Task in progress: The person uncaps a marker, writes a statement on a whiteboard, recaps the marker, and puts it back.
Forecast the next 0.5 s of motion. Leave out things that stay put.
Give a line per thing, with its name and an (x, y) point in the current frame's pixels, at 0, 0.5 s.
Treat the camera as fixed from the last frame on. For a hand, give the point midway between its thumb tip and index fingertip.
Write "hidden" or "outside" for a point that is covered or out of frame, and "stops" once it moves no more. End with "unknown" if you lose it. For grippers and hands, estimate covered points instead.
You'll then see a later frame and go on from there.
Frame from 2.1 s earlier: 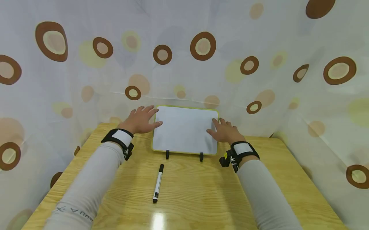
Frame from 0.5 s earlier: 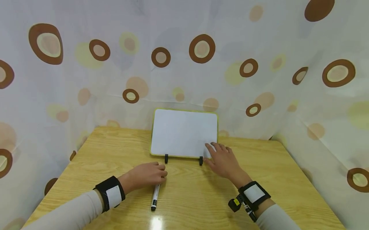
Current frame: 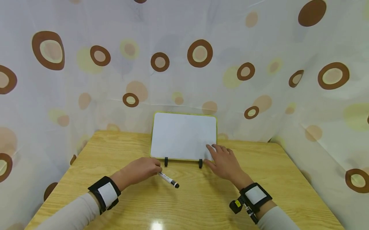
white marker pen: (167, 178) (172, 149)
black marker cap: (157, 162) (155, 153)
left hand: (163, 172) (167, 154)

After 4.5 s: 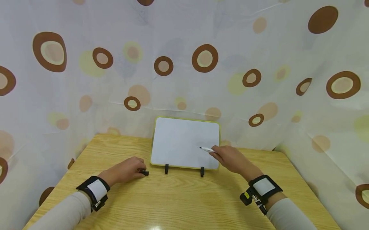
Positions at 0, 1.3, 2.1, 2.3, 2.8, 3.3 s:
white marker pen: (210, 151) (185, 161) (188, 143) (195, 148) (196, 151) (201, 146)
left hand: (151, 173) (185, 162) (184, 149) (189, 151) (190, 155) (177, 139)
right hand: (216, 155) (189, 163) (191, 151) (188, 150) (188, 152) (194, 146)

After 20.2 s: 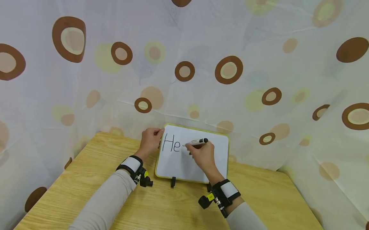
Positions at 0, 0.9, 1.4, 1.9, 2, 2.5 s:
white marker pen: (195, 142) (198, 140) (196, 138) (196, 136) stops
right hand: (190, 144) (193, 141) (192, 140) (191, 137) stops

